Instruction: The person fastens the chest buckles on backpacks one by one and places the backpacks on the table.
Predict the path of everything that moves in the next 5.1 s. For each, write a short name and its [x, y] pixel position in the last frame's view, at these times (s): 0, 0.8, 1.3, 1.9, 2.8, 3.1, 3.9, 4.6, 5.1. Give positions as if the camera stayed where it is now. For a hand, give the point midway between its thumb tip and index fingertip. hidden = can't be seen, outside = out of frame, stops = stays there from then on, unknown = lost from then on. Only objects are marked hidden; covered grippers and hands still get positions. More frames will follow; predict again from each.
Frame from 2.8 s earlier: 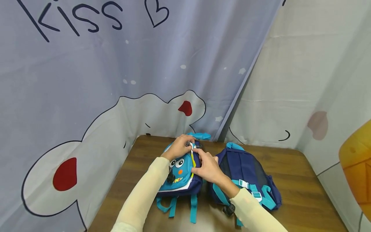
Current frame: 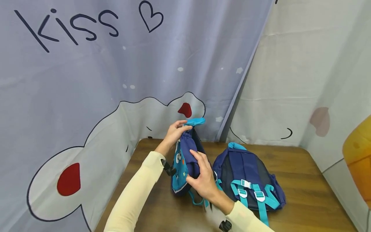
small navy and teal cartoon backpack: [186, 162] [183, 158] [177, 158] [171, 160] [172, 167] [175, 170] [179, 173] stops
left hand: [187, 124] [181, 129] [175, 131] [165, 134] [163, 146] [162, 150] [164, 154] [184, 159] [193, 170]
right hand: [187, 162] [174, 165] [166, 167] [167, 179] [162, 188] [164, 191] [163, 199] [177, 189] [191, 185]

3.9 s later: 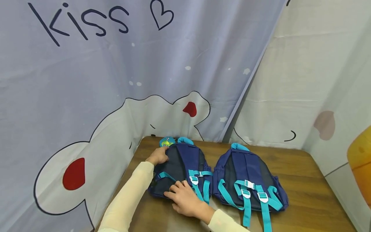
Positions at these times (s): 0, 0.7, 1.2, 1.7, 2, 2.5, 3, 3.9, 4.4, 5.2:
left hand: [168, 152] [188, 158] [197, 169] [197, 175] [196, 175] [192, 172] [184, 171] [178, 163] [175, 161] [176, 165]
right hand: [167, 196] [182, 188] [195, 184] [200, 183] [201, 183] [199, 182] [192, 180] [181, 180] [182, 179] [186, 171]

